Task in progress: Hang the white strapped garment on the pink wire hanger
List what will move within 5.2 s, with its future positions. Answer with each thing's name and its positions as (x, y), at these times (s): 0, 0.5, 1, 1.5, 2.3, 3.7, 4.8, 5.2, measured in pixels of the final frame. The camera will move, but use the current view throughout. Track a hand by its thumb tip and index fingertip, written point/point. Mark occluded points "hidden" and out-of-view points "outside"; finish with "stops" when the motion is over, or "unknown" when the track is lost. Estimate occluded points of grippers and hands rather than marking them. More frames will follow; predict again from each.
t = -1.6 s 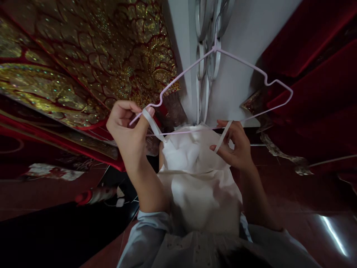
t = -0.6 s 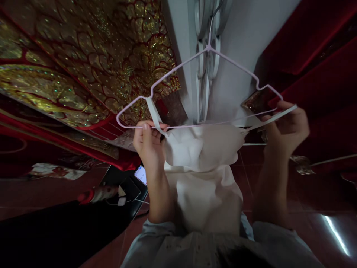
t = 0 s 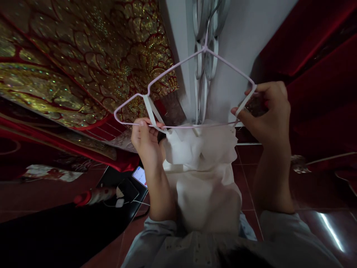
pink wire hanger: (201, 92) (206, 90) (203, 92) (204, 92) (202, 93) (214, 91) (208, 93) (208, 91)
white strapped garment: (201, 174) (202, 174) (195, 176) (195, 176) (201, 176) (194, 175) (199, 175) (202, 173)
left hand: (141, 117)/(149, 124) (152, 120)/(160, 127) (135, 139)/(152, 124) (143, 129)/(150, 126) (159, 125)/(164, 132) (147, 141)/(116, 123) (145, 129)/(152, 133) (147, 126)/(152, 131)
right hand: (232, 110)/(247, 96) (211, 141)/(211, 131) (206, 130)/(211, 125) (211, 133)/(212, 129) (245, 114)/(242, 96) (225, 127)/(237, 110) (235, 129)/(259, 110) (255, 106)/(270, 90)

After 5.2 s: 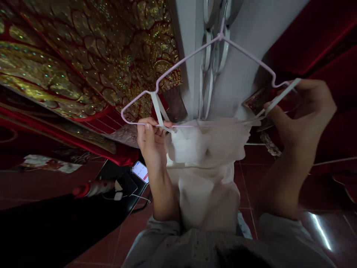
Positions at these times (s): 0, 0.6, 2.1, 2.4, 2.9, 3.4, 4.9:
pink wire hanger: (215, 86) (215, 89) (206, 89) (206, 89) (206, 89) (209, 90) (216, 87)
white strapped garment: (204, 171) (202, 174) (203, 174) (202, 176) (204, 175) (205, 172) (196, 175)
left hand: (149, 120)/(154, 126) (151, 123)/(160, 128) (157, 123)/(169, 130) (158, 124)/(169, 131) (159, 123)/(171, 132) (158, 123)/(169, 131) (153, 113)/(136, 95)
right hand: (263, 105)/(280, 88) (209, 142)/(211, 127) (241, 129)/(241, 133) (247, 121)/(252, 113) (257, 106)/(260, 108) (297, 101)/(303, 78) (213, 143)/(218, 133)

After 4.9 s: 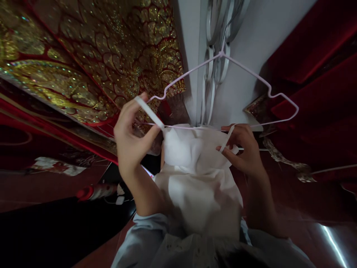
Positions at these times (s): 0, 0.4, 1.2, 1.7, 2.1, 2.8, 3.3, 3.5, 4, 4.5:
white strapped garment: (200, 179) (202, 179) (210, 179) (208, 178) (204, 179) (202, 178) (206, 180) (206, 179) (205, 178) (201, 180)
left hand: (159, 119)/(144, 103) (159, 105)/(156, 107) (160, 129)/(162, 131) (163, 126)/(165, 130) (167, 130)/(173, 133) (141, 122)/(147, 119) (158, 124)/(166, 135) (158, 124)/(167, 135) (156, 123)/(165, 135) (153, 134)/(149, 128)
right hand: (215, 147)/(221, 138) (219, 145)/(228, 134) (281, 113)/(292, 110) (249, 122)/(269, 103) (207, 142)/(204, 132) (209, 143)/(205, 132) (240, 128)/(242, 132) (244, 129)/(240, 136) (293, 111)/(294, 104) (228, 132)/(228, 127)

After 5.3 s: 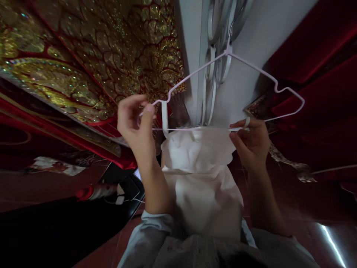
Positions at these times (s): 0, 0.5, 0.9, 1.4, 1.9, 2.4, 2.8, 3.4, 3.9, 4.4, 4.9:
pink wire hanger: (224, 95) (218, 98) (213, 96) (211, 94) (210, 94) (210, 96) (213, 95) (211, 96) (216, 95) (215, 95) (211, 97)
left hand: (154, 105)/(146, 106) (147, 116)/(147, 118) (141, 114)/(136, 118) (140, 113)/(134, 113) (138, 112)/(131, 115) (140, 111)/(133, 114) (143, 112)/(136, 113) (140, 109)/(135, 114) (154, 123)/(146, 124) (161, 127)/(164, 118) (157, 126)/(166, 130)
right hand: (229, 135)/(238, 130) (263, 126)/(277, 133) (283, 128)/(291, 127) (287, 123)/(292, 132) (296, 125)/(314, 123) (286, 103)/(297, 104) (266, 100)/(271, 98) (265, 110)/(270, 98) (205, 142)/(205, 129) (208, 137)/(206, 126) (207, 142)/(204, 129)

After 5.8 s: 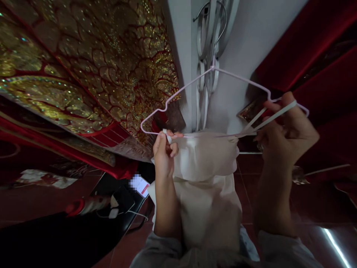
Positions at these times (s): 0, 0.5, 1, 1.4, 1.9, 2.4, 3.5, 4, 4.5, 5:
pink wire hanger: (218, 106) (213, 105) (217, 105) (215, 106) (205, 105) (206, 108) (208, 104) (206, 105) (212, 106) (209, 104)
white strapped garment: (205, 188) (205, 186) (201, 186) (196, 187) (201, 187) (205, 184) (204, 186) (202, 186) (198, 185) (199, 185)
left hand: (164, 129)/(169, 137) (159, 129)/(165, 138) (155, 136)/(159, 134) (156, 135)/(141, 117) (137, 121)/(144, 125) (144, 124)/(152, 135) (146, 127)/(156, 137) (153, 129)/(163, 137) (171, 144)/(178, 145) (145, 136)/(150, 130)
right hand: (260, 119)/(280, 94) (294, 131)/(308, 121) (217, 146)/(218, 132) (217, 147)/(218, 133) (205, 155)/(204, 139) (274, 127)/(291, 117) (243, 122)/(247, 111) (210, 150)/(206, 140) (210, 141)/(204, 136) (209, 145)/(203, 136)

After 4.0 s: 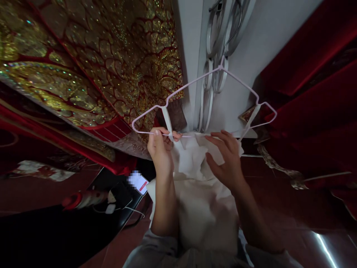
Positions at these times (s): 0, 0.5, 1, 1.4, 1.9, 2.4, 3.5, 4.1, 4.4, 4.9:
pink wire hanger: (212, 106) (218, 107) (214, 105) (212, 105) (212, 106) (210, 106) (214, 106) (219, 107) (222, 107) (215, 107)
left hand: (158, 127)/(166, 136) (175, 143)/(181, 144) (149, 133)/(153, 128) (165, 130)/(170, 141) (167, 130)/(169, 141) (165, 130)/(167, 142) (164, 139)/(159, 132) (165, 125)/(148, 110) (166, 114)/(143, 100) (156, 125)/(149, 125)
right hand: (213, 152)/(209, 141) (214, 142)/(208, 137) (212, 146)/(206, 137) (229, 148)/(235, 138) (233, 141)/(235, 143) (243, 140)/(240, 145) (232, 140)/(225, 136) (227, 138)/(227, 132) (230, 137)/(233, 125) (278, 125)/(285, 111)

